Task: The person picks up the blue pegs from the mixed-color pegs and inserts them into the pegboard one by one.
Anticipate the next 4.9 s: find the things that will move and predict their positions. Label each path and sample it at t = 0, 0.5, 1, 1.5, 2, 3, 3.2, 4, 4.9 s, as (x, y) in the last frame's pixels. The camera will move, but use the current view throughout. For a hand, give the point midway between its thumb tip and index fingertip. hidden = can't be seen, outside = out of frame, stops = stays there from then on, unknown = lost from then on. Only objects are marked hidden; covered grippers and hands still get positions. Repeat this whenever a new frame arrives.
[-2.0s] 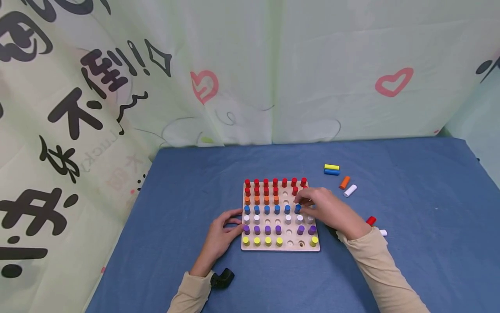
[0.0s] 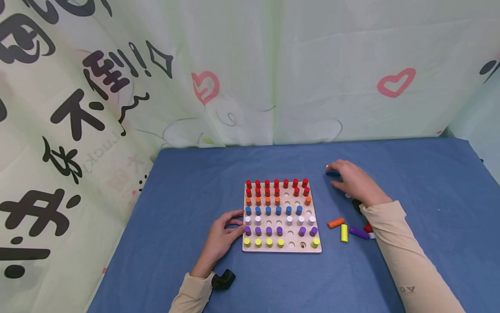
blue peg: (332, 173) (332, 173) (330, 173) (329, 174) (329, 173) (327, 173) (327, 173) (327, 176) (324, 183)

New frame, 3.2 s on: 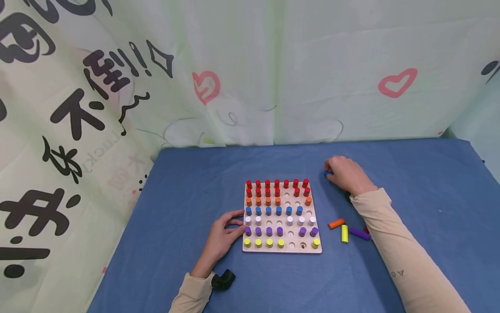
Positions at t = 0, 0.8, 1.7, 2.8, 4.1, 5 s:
blue peg: (327, 173) (328, 177) (324, 183) (320, 194) (311, 209) (311, 210)
right hand: (331, 173) (329, 178) (327, 185) (324, 196) (315, 208) (315, 211)

